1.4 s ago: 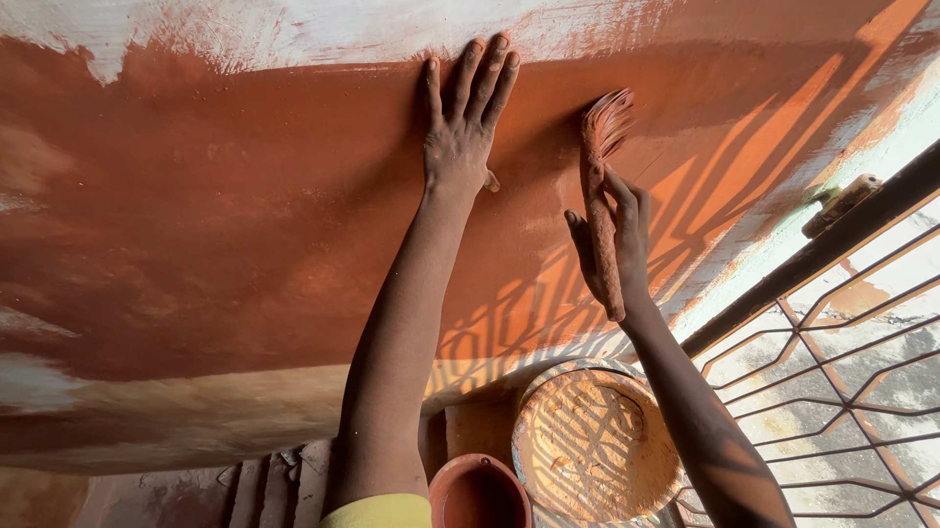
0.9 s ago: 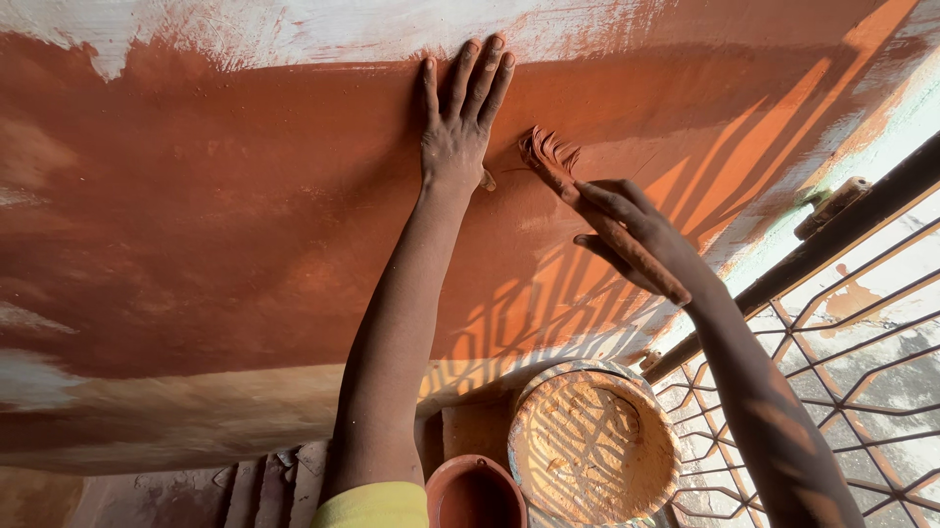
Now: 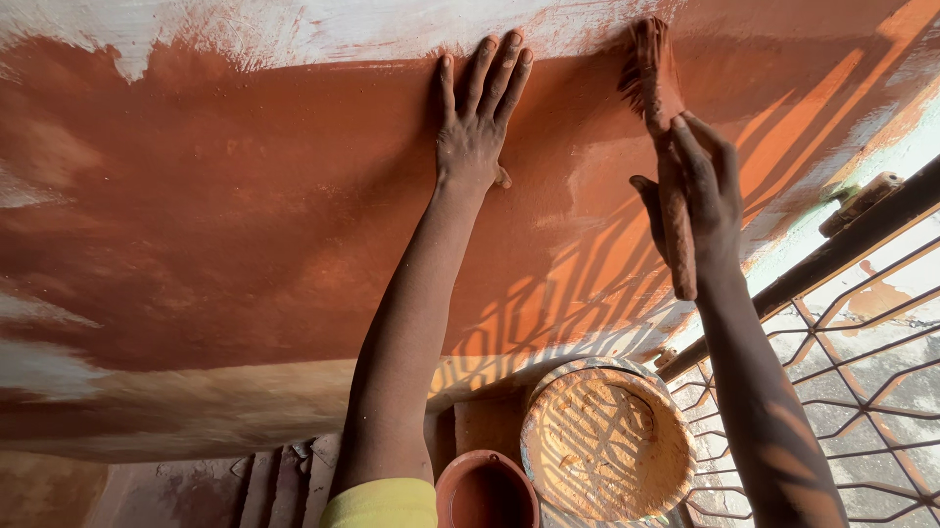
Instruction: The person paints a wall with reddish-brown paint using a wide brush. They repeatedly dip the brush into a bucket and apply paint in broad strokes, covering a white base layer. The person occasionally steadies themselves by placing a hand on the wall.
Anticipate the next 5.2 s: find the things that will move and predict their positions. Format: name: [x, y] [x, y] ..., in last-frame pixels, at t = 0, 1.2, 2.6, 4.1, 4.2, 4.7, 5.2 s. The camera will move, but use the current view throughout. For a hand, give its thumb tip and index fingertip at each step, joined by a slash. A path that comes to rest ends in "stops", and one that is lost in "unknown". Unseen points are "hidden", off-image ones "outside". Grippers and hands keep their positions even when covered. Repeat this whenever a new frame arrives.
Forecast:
wide paint-covered brush: [668, 144] [670, 181] [604, 189] [591, 209] [637, 197] [600, 200] [415, 203]
left hand: [502, 183]/[524, 58] [489, 171]/[521, 66] [399, 162]/[360, 79] [484, 145]/[462, 108] [523, 175]/[513, 138] [619, 245]/[590, 209] [429, 252]/[401, 220]
right hand: [626, 183]/[668, 126] [705, 165]/[663, 174] [595, 200]/[620, 175] [592, 237]/[607, 201] [639, 227]/[651, 193] [593, 236]/[619, 181] [526, 265]/[538, 202]

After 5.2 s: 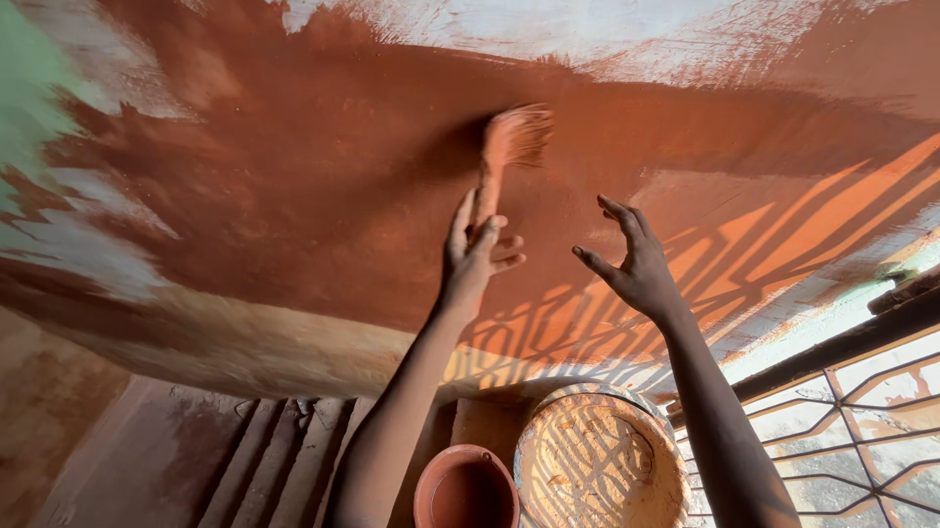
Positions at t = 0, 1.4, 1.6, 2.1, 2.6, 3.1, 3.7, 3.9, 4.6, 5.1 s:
wide paint-covered brush: [491, 179] [355, 128] [452, 166] [394, 144] [383, 136] [368, 115] [392, 125] [427, 161] [435, 194] [443, 232]
left hand: [494, 224]/[473, 193] [376, 180]/[346, 143] [459, 200]/[448, 147] [403, 186]/[389, 144] [402, 180]/[384, 145] [379, 165]/[359, 123] [402, 171]/[381, 125] [437, 213]/[418, 167] [441, 191]/[444, 188] [449, 220]/[457, 217]
right hand: [577, 254]/[601, 201] [527, 170]/[562, 65] [524, 175]/[562, 66] [527, 168]/[556, 66] [532, 160]/[558, 65] [533, 165]/[562, 65] [531, 167]/[559, 61] [537, 158]/[559, 64] [532, 169]/[555, 60] [528, 169]/[553, 59]

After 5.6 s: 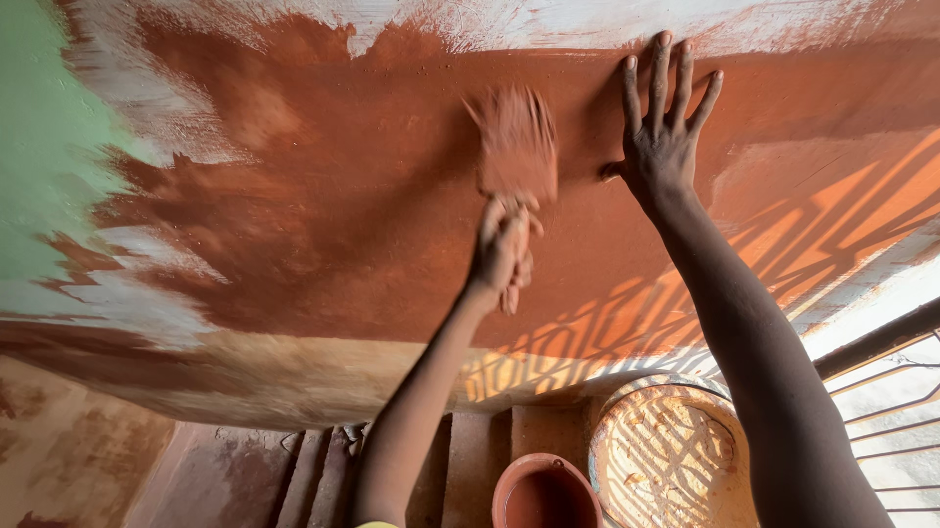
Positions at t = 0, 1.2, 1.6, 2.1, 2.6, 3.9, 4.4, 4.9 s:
wide paint-covered brush: [514, 198] [554, 133] [532, 175] [497, 285] [479, 217] [506, 271] [526, 123] [575, 200]
left hand: [521, 219]/[527, 213] [553, 158]/[565, 151] [543, 160]/[545, 163] [513, 265]/[513, 267] [492, 214]/[490, 220] [520, 268]/[524, 269] [531, 137]/[542, 136] [605, 244]/[587, 225]
right hand: [603, 173]/[635, 69] [603, 169]/[642, 65] [611, 168]/[641, 64] [645, 133]/[636, 58] [605, 162]/[636, 60] [610, 165]/[643, 58] [581, 161]/[633, 81] [621, 199]/[588, 197]

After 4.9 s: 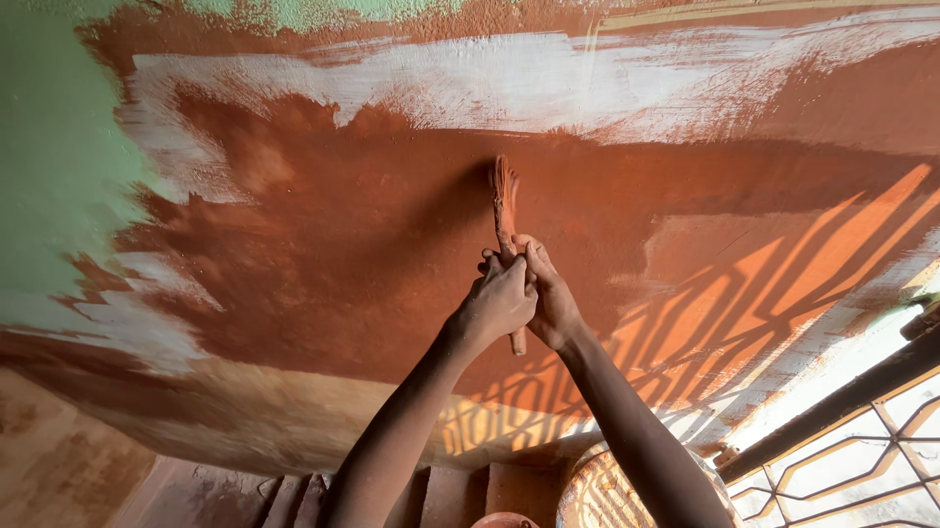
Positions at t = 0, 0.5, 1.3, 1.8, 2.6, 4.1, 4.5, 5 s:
wide paint-covered brush: [507, 245] [697, 216] [685, 282] [690, 297] [930, 268] [673, 299] [933, 265] [861, 264]
left hand: [533, 285]/[522, 268] [544, 297]/[522, 250] [612, 214]/[631, 177] [642, 246]/[663, 155] [641, 251]/[660, 165] [628, 211]/[662, 165] [642, 247]/[662, 163] [639, 249]/[655, 164]
right hand: [541, 246]/[516, 243] [703, 222]/[684, 213] [714, 264]/[689, 280] [713, 282]/[693, 305] outside/[922, 265] [688, 291]/[683, 302] outside/[929, 255] [879, 255]/[857, 246]

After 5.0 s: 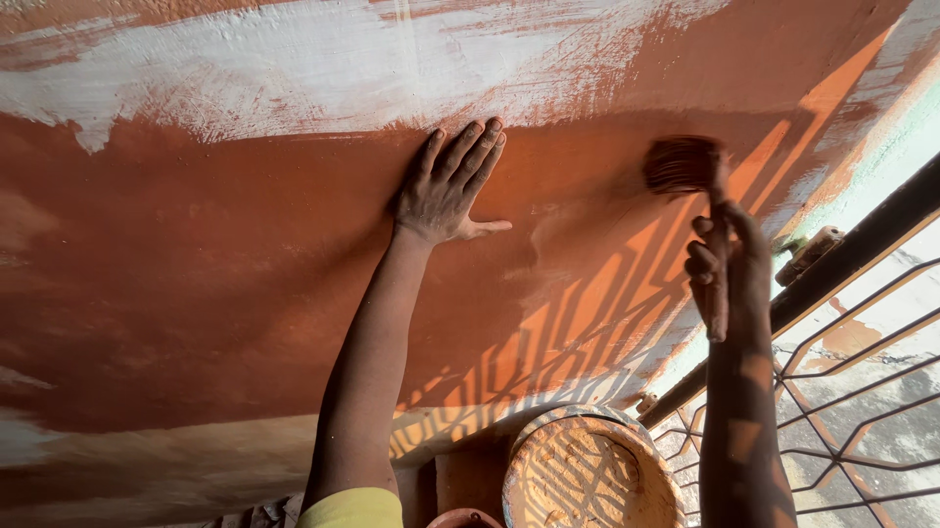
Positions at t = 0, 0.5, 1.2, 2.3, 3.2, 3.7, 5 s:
wide paint-covered brush: [715, 213] [569, 241] [684, 198] [528, 271] [760, 200] [602, 216] [578, 220]
left hand: [512, 230]/[500, 138] [499, 210]/[489, 135] [505, 224]/[486, 138] [511, 219]/[493, 134] [393, 248]/[379, 145] [385, 253]/[377, 155] [384, 253]/[377, 160]
right hand: [728, 202]/[711, 194] [596, 236]/[586, 248] [699, 184]/[690, 187] [545, 254]/[540, 268] [722, 198]/[726, 210] [585, 222]/[598, 221] [558, 224]/[568, 218]

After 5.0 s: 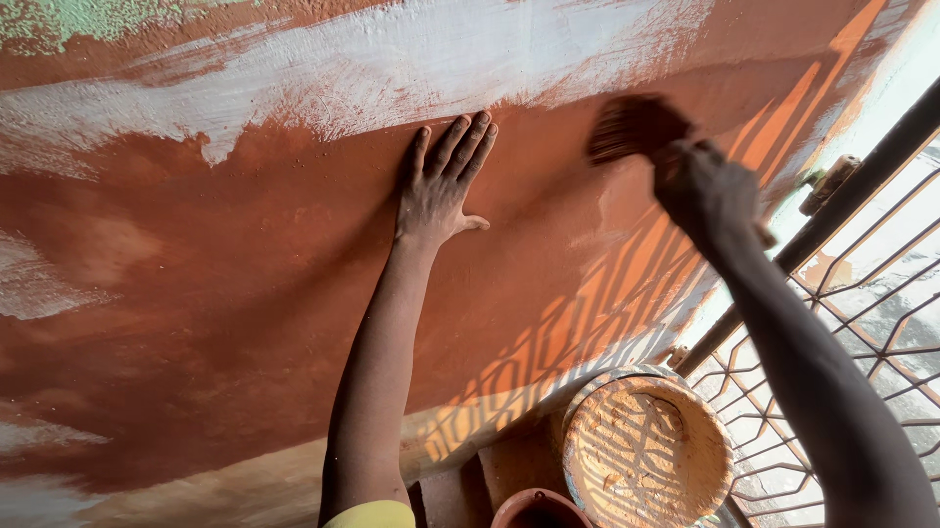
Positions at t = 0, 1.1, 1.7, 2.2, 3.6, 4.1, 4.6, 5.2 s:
wide paint-covered brush: [683, 158] [600, 207] [747, 146] [936, 133] [792, 128] [900, 104] [744, 154] [612, 177]
left hand: [483, 231]/[491, 134] [484, 226]/[484, 126] [565, 204]/[581, 118] [640, 169]/[653, 87] [632, 178]/[645, 86] [631, 176]/[641, 87] [630, 193]/[629, 93] [655, 234]/[638, 176]
right hand: [667, 165]/[667, 160] [589, 230]/[596, 217] [730, 161]/[729, 144] [901, 121]/[887, 130] [774, 144]/[767, 145] [885, 96]/[856, 134] [744, 148]/[715, 158] [623, 153]/[617, 162]

